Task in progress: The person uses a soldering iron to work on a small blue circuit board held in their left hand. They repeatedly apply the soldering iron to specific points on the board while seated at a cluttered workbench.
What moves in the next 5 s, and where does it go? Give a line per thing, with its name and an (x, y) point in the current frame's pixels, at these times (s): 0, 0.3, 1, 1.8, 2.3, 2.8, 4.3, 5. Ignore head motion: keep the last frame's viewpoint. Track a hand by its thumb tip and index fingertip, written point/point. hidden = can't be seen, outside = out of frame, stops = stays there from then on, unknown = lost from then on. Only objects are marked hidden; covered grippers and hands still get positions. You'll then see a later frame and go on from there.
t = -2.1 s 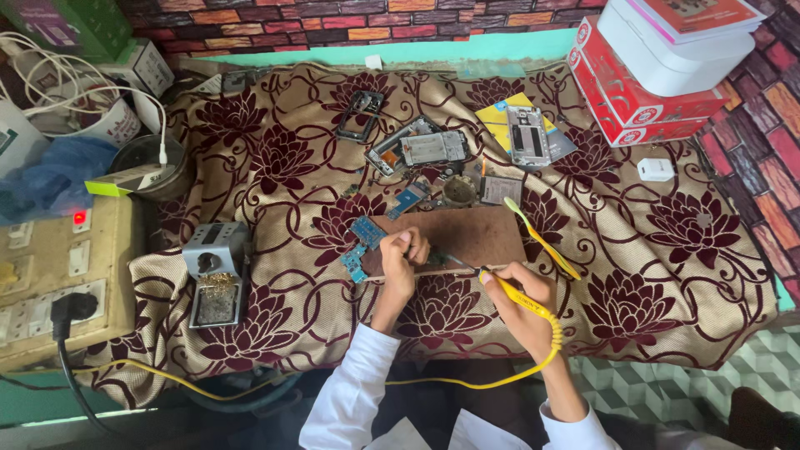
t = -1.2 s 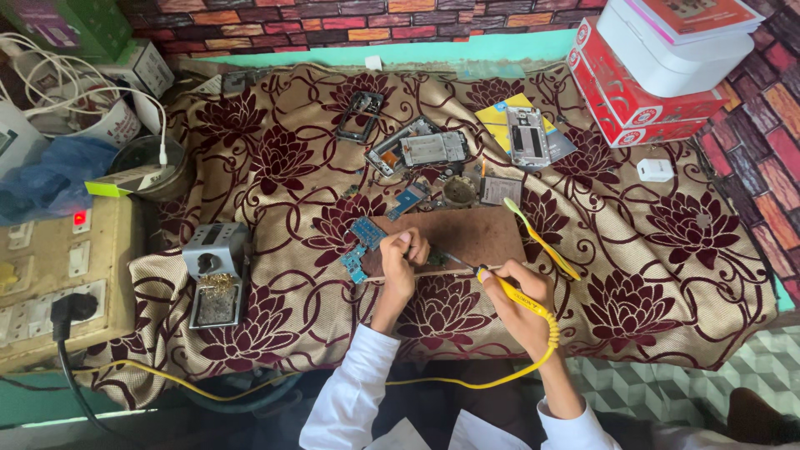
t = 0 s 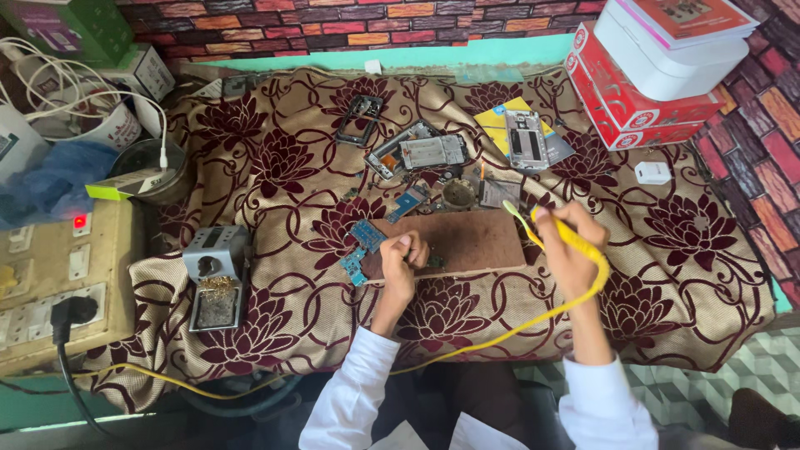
yellow soldering iron: (548, 222) (513, 215) (497, 219) (514, 273) (512, 275) (511, 281) (509, 301) (504, 306)
right hand: (541, 212)/(551, 227) (502, 205)/(510, 215) (483, 209)/(495, 218) (503, 268)/(511, 279) (502, 270)/(511, 281) (503, 275)/(510, 286) (500, 294)/(508, 304) (493, 299)/(500, 309)

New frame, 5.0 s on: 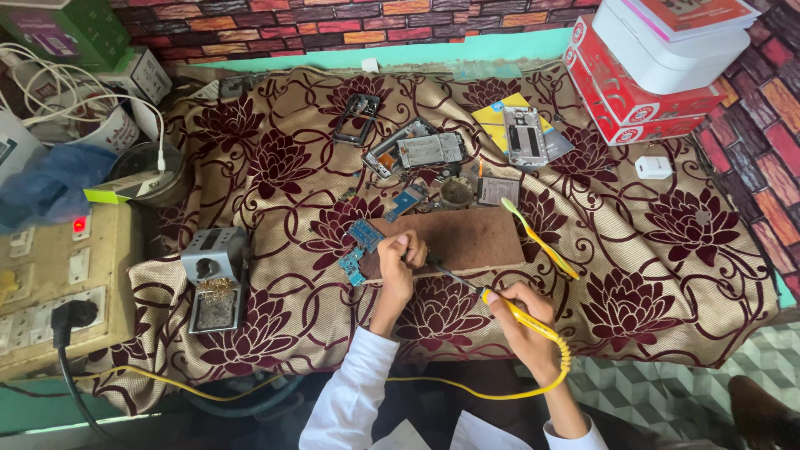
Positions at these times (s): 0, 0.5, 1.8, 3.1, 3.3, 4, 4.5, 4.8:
yellow soldering iron: (502, 305) (498, 308) (481, 341) (474, 334) (472, 334) (481, 328) (469, 330) (469, 330)
right hand: (491, 297)/(499, 308) (489, 301)/(497, 309) (470, 327)/(481, 334) (465, 322)/(476, 336) (463, 323)/(473, 338) (475, 316)/(484, 328) (462, 319)/(473, 336) (462, 319)/(475, 336)

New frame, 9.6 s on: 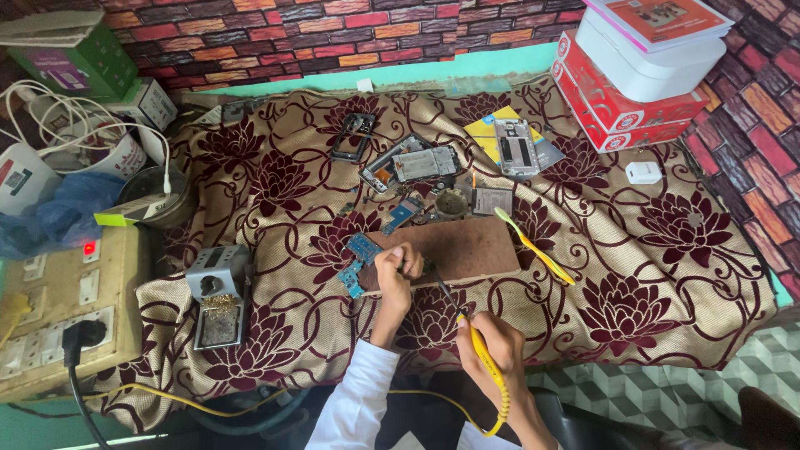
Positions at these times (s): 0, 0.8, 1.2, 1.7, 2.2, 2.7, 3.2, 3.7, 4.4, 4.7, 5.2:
yellow soldering iron: (472, 331) (472, 332) (471, 331) (471, 331) (470, 332) (470, 331) (478, 337) (483, 313) (497, 313) stops
right hand: (462, 320)/(478, 340) (461, 319)/(476, 339) (461, 321)/(476, 339) (461, 321)/(474, 339) (460, 322)/(475, 339) (460, 322)/(473, 336) (469, 328)/(478, 338) (473, 300)/(483, 313) (487, 304)/(495, 315) stops

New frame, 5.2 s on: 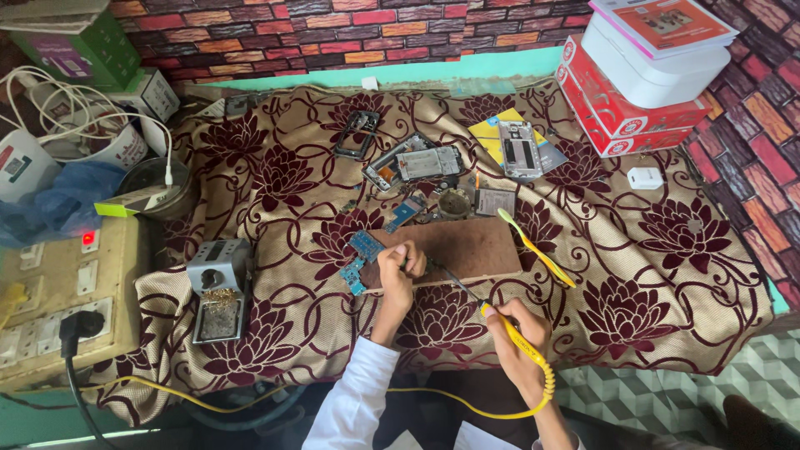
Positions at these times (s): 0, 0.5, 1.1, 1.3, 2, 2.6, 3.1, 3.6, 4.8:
yellow soldering iron: (499, 319) (499, 321) (500, 321) (498, 320) (499, 322) (500, 324) (498, 324) (498, 325) (492, 336)
right hand: (490, 309)/(499, 321) (491, 311)/(498, 322) (493, 312)/(499, 323) (491, 311)/(496, 321) (492, 313)/(498, 323) (492, 315)/(498, 326) (490, 316)/(497, 326) (491, 316)/(497, 328) (483, 327)/(491, 339)

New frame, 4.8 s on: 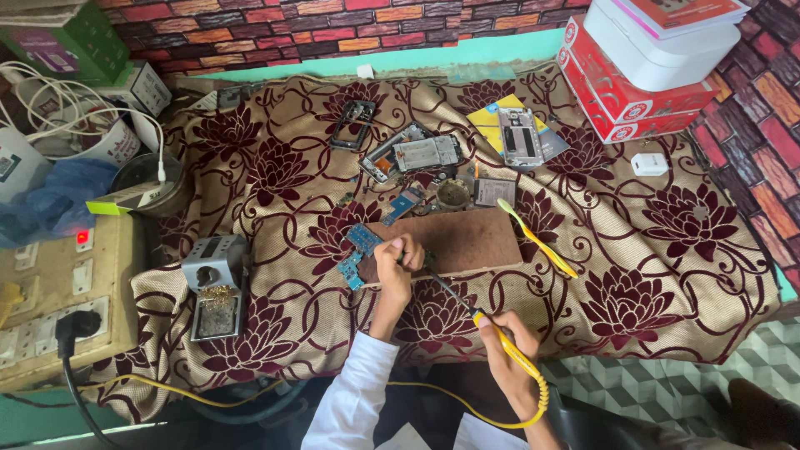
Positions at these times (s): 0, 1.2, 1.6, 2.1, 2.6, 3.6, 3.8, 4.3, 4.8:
yellow soldering iron: (492, 329) (494, 330) (495, 328) (497, 326) (495, 325) (497, 328) (494, 329) (491, 332) (512, 314)
right hand: (483, 319)/(491, 331) (484, 322)/(489, 327) (489, 322)/(491, 330) (489, 321)/(492, 327) (485, 320)/(489, 323) (488, 321)/(492, 326) (484, 321)/(490, 327) (481, 326)/(487, 330) (502, 309)/(507, 317)

